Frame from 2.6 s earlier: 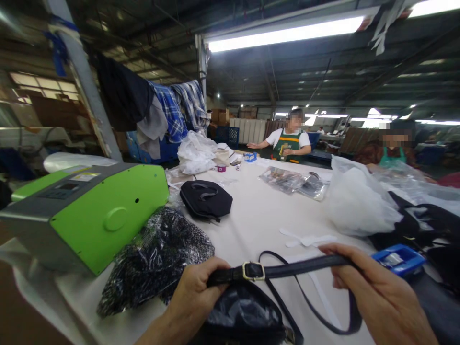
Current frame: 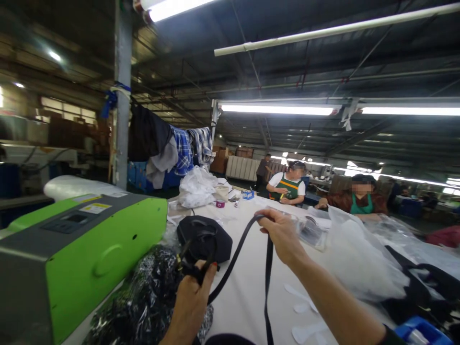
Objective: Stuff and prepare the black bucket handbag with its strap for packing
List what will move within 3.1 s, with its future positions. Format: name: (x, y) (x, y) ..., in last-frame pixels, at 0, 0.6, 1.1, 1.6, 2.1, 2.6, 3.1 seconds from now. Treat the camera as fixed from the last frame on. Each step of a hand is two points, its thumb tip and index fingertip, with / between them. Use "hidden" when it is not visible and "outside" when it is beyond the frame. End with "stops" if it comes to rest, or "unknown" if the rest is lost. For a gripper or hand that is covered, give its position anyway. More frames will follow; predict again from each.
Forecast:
black strap with gold buckle: (223, 278) (240, 255) (242, 258) (238, 259) (217, 257) (213, 276) (213, 269)
left hand: (215, 263)/(215, 275) (259, 281)/(252, 280) (256, 276)/(248, 272) (254, 277)/(248, 278) (240, 264)/(236, 278) (227, 260)/(221, 271) (223, 259)/(214, 264)
right hand: (257, 218)/(254, 215) (231, 213)/(223, 211) (237, 221)/(228, 221) (242, 229)/(232, 228) (238, 304)/(228, 286) outside outside

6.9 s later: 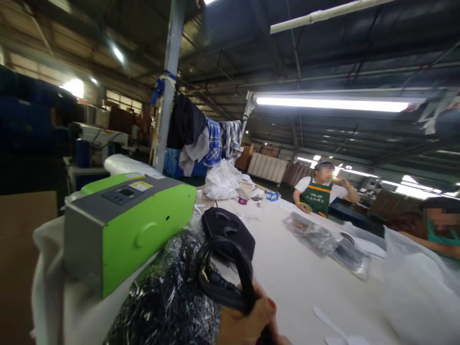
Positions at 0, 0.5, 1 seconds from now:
black strap with gold buckle: (237, 278) (232, 287) (219, 283)
left hand: (270, 296)/(266, 317) (269, 314)/(264, 304) (249, 272)/(240, 278)

